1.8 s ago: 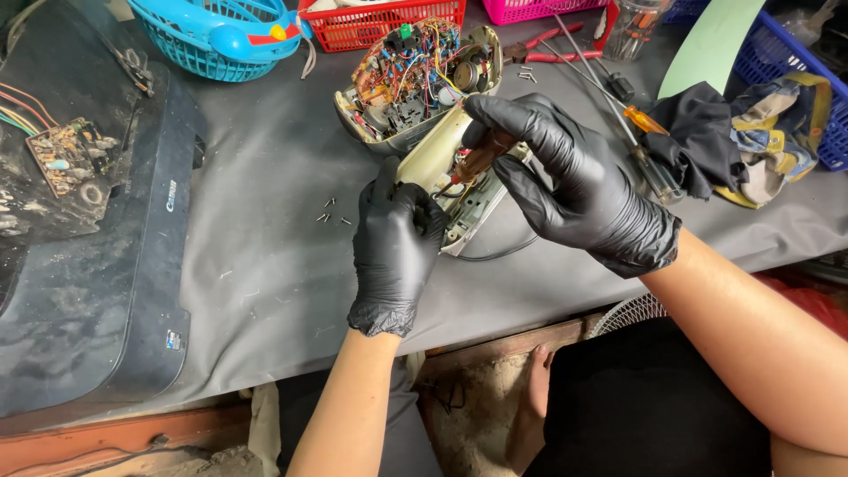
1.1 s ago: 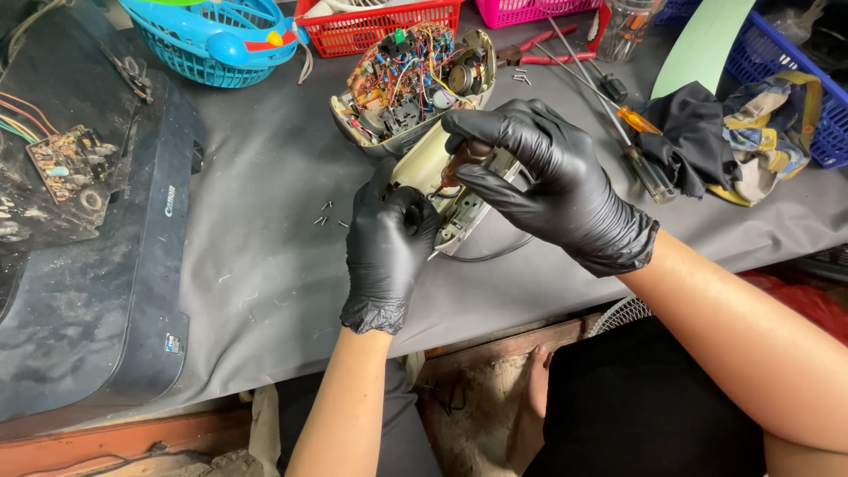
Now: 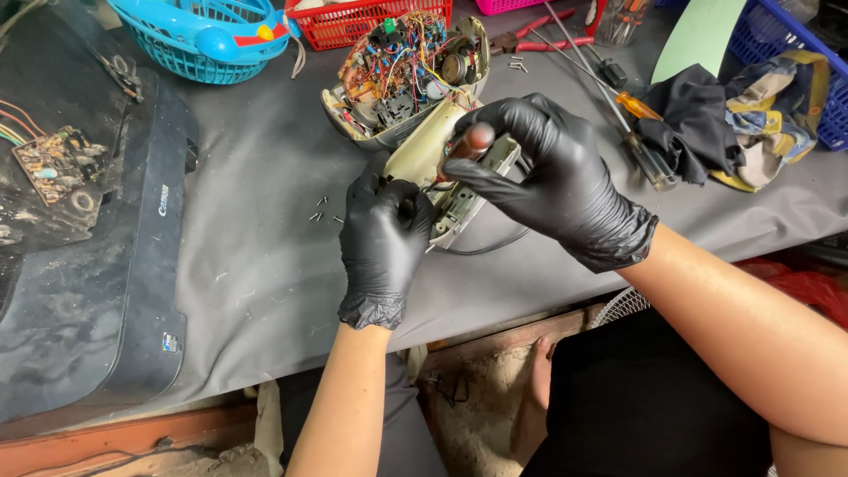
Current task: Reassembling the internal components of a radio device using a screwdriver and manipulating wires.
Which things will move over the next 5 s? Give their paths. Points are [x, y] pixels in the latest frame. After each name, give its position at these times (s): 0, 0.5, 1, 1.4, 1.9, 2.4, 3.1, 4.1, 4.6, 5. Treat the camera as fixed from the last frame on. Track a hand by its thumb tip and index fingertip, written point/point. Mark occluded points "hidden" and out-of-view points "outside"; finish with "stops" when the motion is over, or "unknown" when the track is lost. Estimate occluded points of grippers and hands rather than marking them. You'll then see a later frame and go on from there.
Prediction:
brown-handled screwdriver: [460, 154] [551, 91] [551, 99] [488, 140] [479, 146] [475, 145] [470, 151] [448, 144] stops
left hand: [415, 204]/[418, 197] [414, 201]/[415, 200] [407, 209]/[418, 193] stops
right hand: [449, 162]/[478, 147] [584, 54]/[599, 55] [579, 77]/[601, 66] [511, 130]/[519, 98] [502, 137]/[508, 90] [497, 137]/[502, 82] [489, 149]/[478, 84] [438, 142]/[445, 76] [447, 152]/[439, 89] [447, 151]/[431, 98]

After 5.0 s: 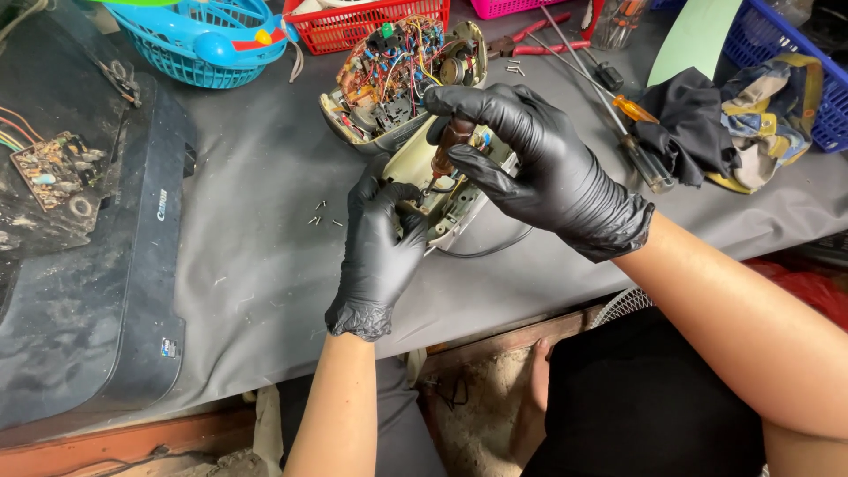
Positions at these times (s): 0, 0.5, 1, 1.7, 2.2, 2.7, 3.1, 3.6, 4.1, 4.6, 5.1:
brown-handled screwdriver: [447, 151] [451, 149] [461, 147] [455, 166] [458, 162] [487, 144] [537, 104] [494, 140] [480, 144] [478, 146] [468, 147]
right hand: [447, 153]/[431, 101] [445, 146]/[444, 92] [437, 159]/[455, 112] [461, 167]/[449, 118] [448, 167]/[457, 140] [468, 136]/[509, 132] [598, 56]/[603, 60] [542, 116]/[546, 84] [516, 127]/[517, 73] [515, 124]/[510, 71] [506, 129]/[495, 65]

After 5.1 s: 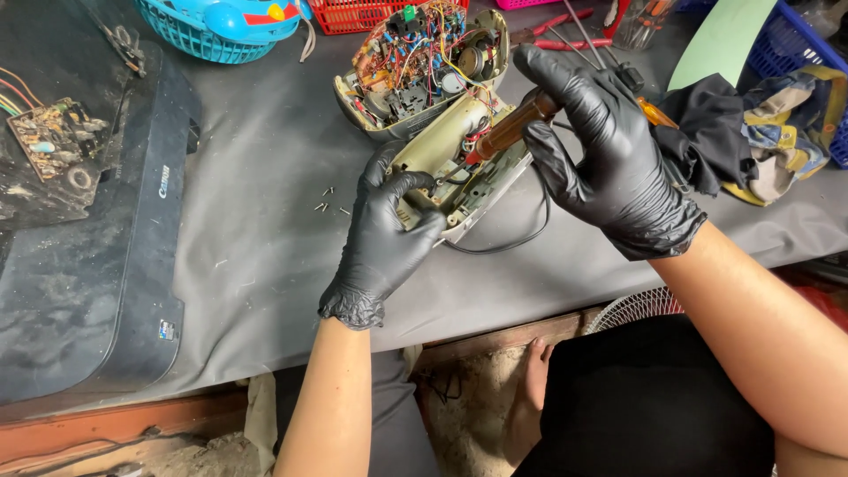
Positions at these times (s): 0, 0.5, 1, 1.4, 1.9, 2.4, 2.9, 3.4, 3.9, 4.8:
brown-handled screwdriver: [497, 140] [473, 144] [479, 143] [479, 135] [460, 136] [574, 51] [583, 107] stops
long orange-handled screwdriver: [628, 94] [628, 94] [628, 94] [628, 94] [628, 94] [620, 84] [614, 78] [607, 86] [670, 33] [624, 22]
beige radio casing half with power cord: [458, 163] [462, 170] [462, 166] [464, 168] [459, 173] [472, 159] [477, 157] [479, 158] [485, 154] [486, 155]
left hand: [428, 212]/[435, 189] [479, 248]/[443, 190] [479, 241]/[439, 200] [474, 230]/[443, 183] [469, 229]/[441, 182] [469, 228]/[440, 182] [468, 221]/[438, 179] [459, 225]/[440, 178] [467, 223]/[443, 172] [472, 231]/[445, 174]
right hand: [534, 124]/[530, 56] [486, 138]/[483, 79] [497, 138]/[501, 75] [500, 130]/[490, 74] [466, 142]/[458, 79] [624, 41]/[658, 16] [639, 99]/[627, 99] [643, 114]/[645, 114] outside/[768, 12] outside

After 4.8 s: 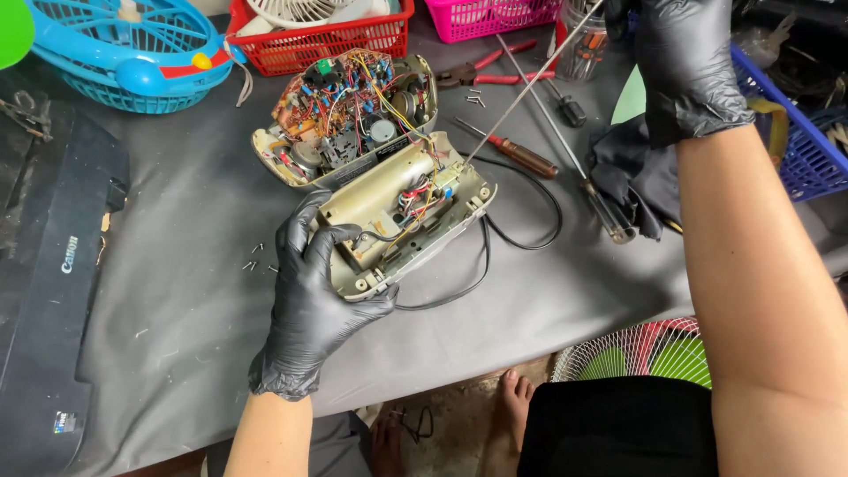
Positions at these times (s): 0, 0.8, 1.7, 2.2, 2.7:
long orange-handled screwdriver: [550, 64] [559, 48] [542, 35] [523, 20] [511, 42]
right hand: outside/[649, 13] outside unknown

